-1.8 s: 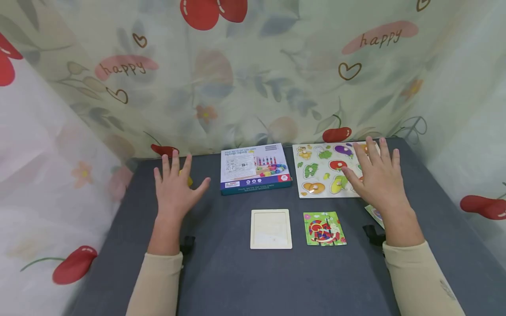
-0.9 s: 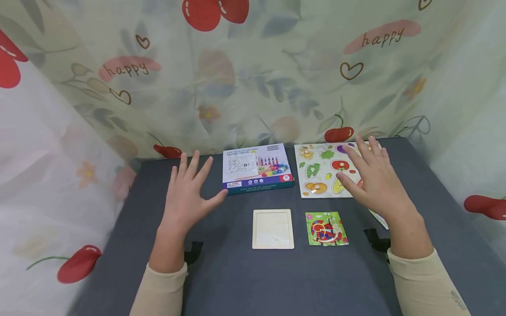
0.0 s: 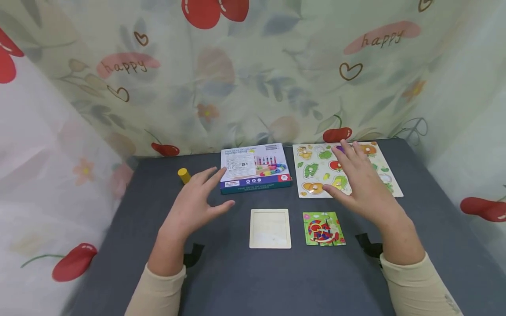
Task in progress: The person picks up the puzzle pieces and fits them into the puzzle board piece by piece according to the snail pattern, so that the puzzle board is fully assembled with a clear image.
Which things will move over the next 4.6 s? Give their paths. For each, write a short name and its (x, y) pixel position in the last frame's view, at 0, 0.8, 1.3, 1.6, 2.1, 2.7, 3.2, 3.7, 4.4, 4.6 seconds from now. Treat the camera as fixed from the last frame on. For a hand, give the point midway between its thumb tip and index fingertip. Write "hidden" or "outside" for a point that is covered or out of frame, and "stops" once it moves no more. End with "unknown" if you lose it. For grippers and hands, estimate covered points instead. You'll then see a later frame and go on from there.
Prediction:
left hand: (231, 185) (239, 195) (242, 203) (245, 207) (250, 214) (252, 220) (254, 224) (254, 223) unknown
right hand: (326, 168) (315, 180) (309, 187) (307, 192) (306, 201) (305, 212) stops

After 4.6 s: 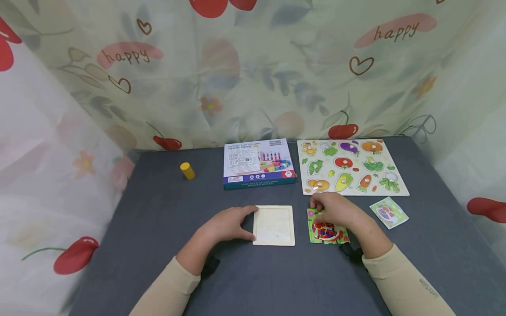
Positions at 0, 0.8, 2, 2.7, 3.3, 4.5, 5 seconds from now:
green corner puzzle piece with pink flower: (312, 213) (312, 214) (316, 200) (310, 196) (286, 197) (263, 202) (262, 211)
right hand: (311, 214) (311, 214) (317, 202) (311, 196) (288, 199) (265, 203) (264, 207)

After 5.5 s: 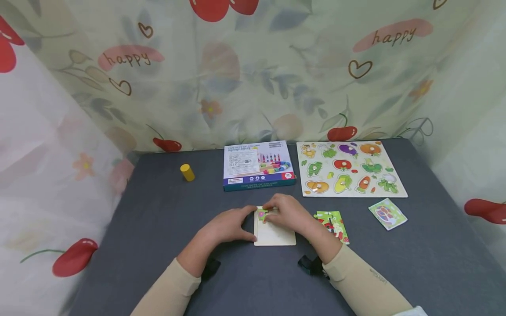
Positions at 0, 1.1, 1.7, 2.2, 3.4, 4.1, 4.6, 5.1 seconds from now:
right hand: (264, 211) (261, 209) (272, 202) (290, 194) (322, 185) (323, 197) (320, 207) (319, 213)

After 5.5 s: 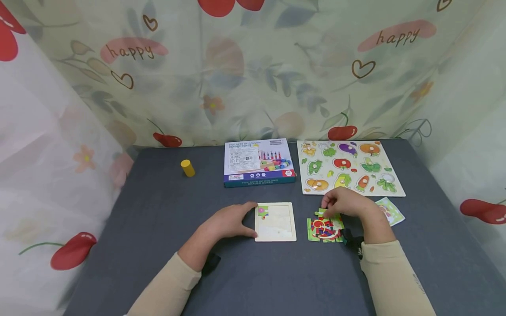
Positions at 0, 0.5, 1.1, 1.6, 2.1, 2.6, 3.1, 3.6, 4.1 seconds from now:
green edge puzzle piece with red tab: (323, 212) (323, 212) (323, 213) (331, 202) (339, 190) (338, 180) (320, 180) (300, 185) (283, 195)
right hand: (320, 211) (319, 213) (319, 216) (325, 207) (335, 192) (335, 184) (321, 178) (301, 185) (283, 194)

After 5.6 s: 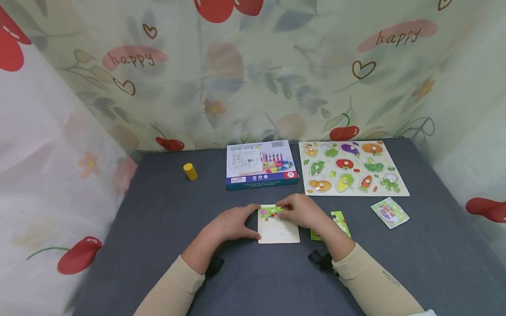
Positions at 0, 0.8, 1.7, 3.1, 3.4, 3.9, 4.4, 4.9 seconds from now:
right hand: (276, 208) (274, 212) (275, 213) (295, 199) (306, 194) (322, 190) (333, 198) (334, 214)

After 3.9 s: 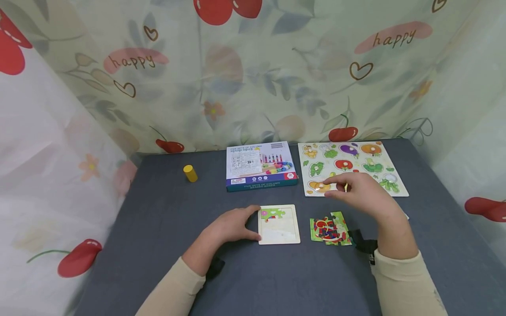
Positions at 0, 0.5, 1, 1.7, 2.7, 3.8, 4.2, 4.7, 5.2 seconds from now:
light green corner puzzle piece: (338, 217) (338, 217) (337, 216) (338, 215) (344, 182) (301, 196) (292, 202) (287, 210) (288, 212)
right hand: (321, 190) (333, 198) (334, 215) (334, 215) (340, 184) (301, 195) (291, 201) (286, 206) (287, 209)

